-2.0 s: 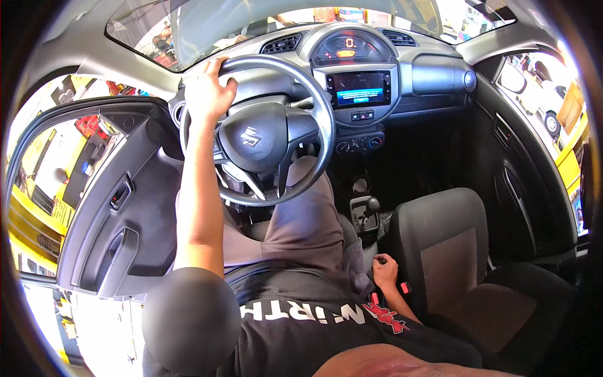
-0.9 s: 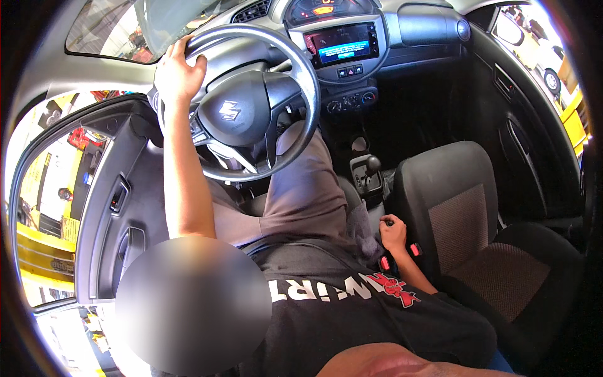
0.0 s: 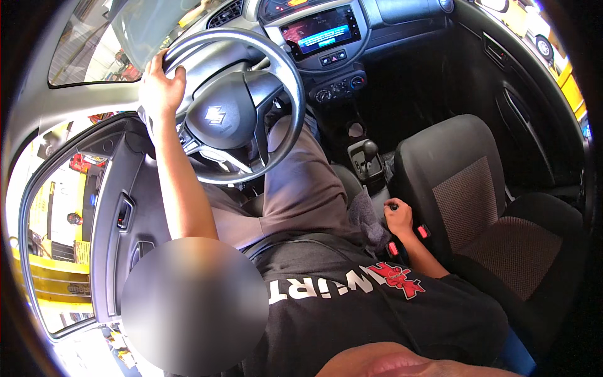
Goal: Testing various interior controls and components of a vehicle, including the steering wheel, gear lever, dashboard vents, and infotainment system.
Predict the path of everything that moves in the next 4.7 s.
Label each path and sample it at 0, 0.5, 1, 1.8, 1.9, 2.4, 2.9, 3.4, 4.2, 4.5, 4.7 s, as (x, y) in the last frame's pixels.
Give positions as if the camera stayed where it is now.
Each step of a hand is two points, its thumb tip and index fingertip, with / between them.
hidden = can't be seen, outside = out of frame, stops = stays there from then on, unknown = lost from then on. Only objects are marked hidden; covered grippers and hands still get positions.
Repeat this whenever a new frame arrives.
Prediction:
left hand: (178, 65)/(168, 48) (178, 65)/(168, 48) (178, 67)/(166, 50) (178, 69)/(167, 51) (178, 69)/(167, 52) (191, 73)/(175, 56) (205, 73)/(205, 69) (176, 37)/(170, 35) (189, 36)/(180, 41) (207, 27)/(197, 34) (190, 47)/(172, 38)

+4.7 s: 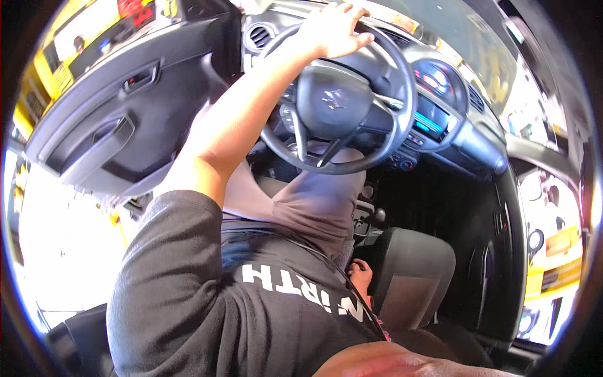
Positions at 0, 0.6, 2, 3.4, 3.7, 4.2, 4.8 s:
left hand: (367, 35)/(359, 12) (290, 66)/(284, 38) (130, 45)/(122, 53) (128, 45)/(120, 51) (125, 45)/(118, 50) stops
right hand: (356, 261)/(358, 257) (333, 19)/(337, 14) (341, 22)/(355, 36) (337, 20)/(352, 35) (334, 15)/(351, 32) (348, 17)/(365, 26) (345, 16)/(362, 25)

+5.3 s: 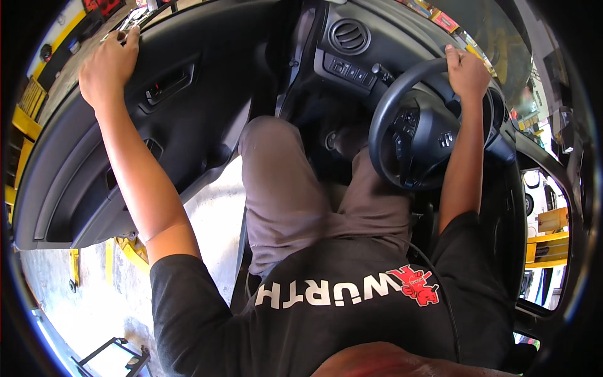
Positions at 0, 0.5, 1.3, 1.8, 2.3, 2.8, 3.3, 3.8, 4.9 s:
right hand: (447, 45)/(451, 56) (441, 45)/(443, 57) (442, 44)/(445, 55) (454, 59)/(452, 49) (415, 211)/(412, 206) (403, 220)/(400, 221) (405, 218)/(400, 222) (405, 218)/(400, 223) (425, 166)/(435, 161)

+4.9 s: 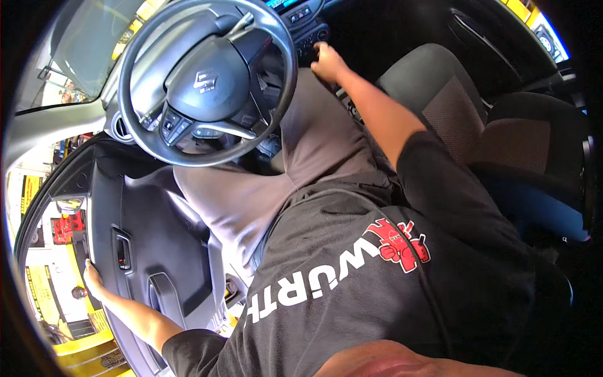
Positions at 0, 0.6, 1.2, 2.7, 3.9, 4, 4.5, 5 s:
left hand: (86, 261)/(91, 269) (86, 265)/(88, 270) (84, 264)/(87, 271) (86, 262)/(88, 268) (87, 265)/(90, 271) (87, 264)/(90, 271) (86, 268)/(88, 273) (118, 172)/(113, 166)
right hand: (312, 62)/(315, 47) (306, 49)/(313, 41) (307, 65)/(318, 55) unknown

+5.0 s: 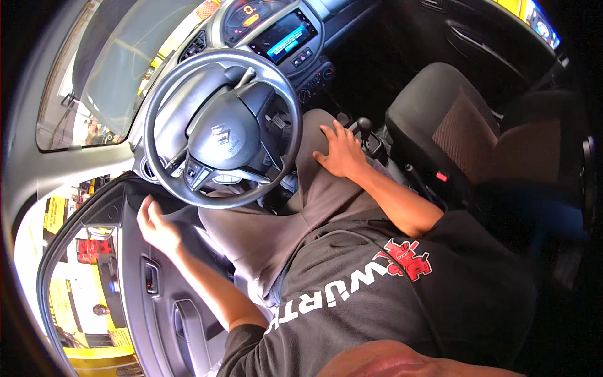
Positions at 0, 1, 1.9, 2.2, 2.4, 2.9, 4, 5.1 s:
round dashboard air vent: (149, 169) (159, 162) (159, 162) (158, 163) stops
left hand: (149, 205)/(144, 199) (159, 169)/(153, 170) (154, 165)/(151, 168) (152, 165)/(151, 168) (152, 166)/(151, 169) (154, 165)/(153, 169) (221, 194)/(209, 193) (197, 188)/(186, 189)

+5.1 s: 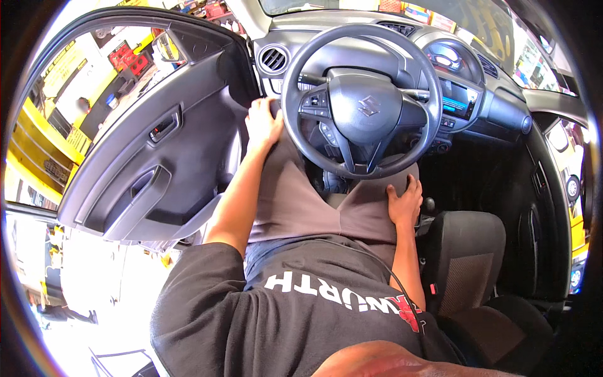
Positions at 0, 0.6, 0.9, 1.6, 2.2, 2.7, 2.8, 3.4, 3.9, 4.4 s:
left hand: (282, 109)/(273, 100) (279, 66)/(269, 60) (279, 66)/(268, 58) (279, 66)/(267, 60) (279, 67)/(267, 60) (274, 68)/(267, 56) (273, 68)/(268, 56) (270, 68)/(265, 54) (281, 138)/(272, 124) (278, 137)/(278, 126)
right hand: (391, 187)/(413, 175) (391, 187)/(413, 176) (391, 187)/(413, 176) (392, 187)/(413, 176) (391, 186)/(413, 175) (391, 187)/(413, 176) (391, 187)/(413, 176) (391, 187)/(413, 176) (421, 149)/(434, 148) (424, 144)/(430, 151)

